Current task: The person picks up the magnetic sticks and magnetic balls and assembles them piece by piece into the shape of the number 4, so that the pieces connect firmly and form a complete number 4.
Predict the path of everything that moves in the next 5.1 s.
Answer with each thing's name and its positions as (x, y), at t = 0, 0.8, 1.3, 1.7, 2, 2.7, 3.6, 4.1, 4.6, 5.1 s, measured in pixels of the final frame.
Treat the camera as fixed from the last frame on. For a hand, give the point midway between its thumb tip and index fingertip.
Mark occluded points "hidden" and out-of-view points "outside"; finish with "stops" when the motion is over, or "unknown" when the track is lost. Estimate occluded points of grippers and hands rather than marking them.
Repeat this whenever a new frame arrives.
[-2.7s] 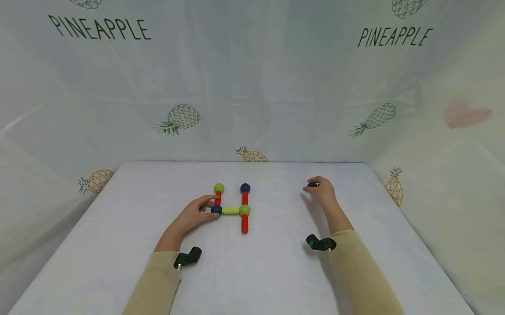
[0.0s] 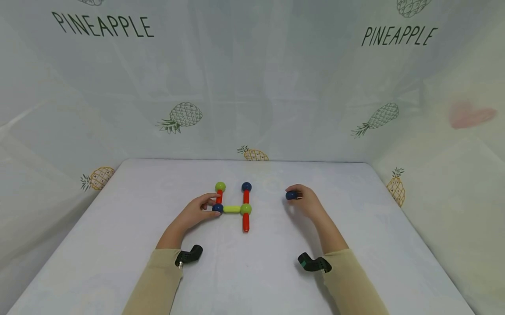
dark blue magnetic ball: (291, 195) (276, 202) (267, 208) (262, 211) (259, 214) (252, 225) (248, 235) stops
right hand: (290, 197) (274, 205) (264, 211) (260, 215) (256, 218) (248, 231) (244, 241) stops

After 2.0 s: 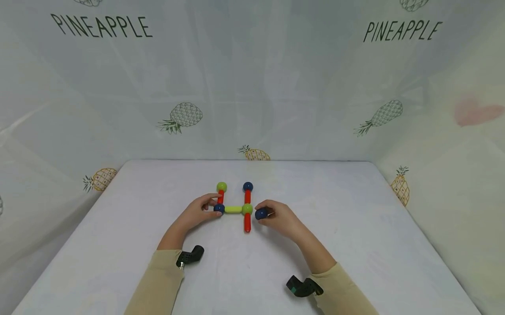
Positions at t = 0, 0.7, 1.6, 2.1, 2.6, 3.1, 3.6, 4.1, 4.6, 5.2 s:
dark blue magnetic ball: (260, 214) (253, 225) (250, 235) stops
right hand: (258, 218) (250, 231) (246, 242) (245, 243) (244, 243) (244, 243) (245, 243) (245, 243) (244, 242) (248, 233)

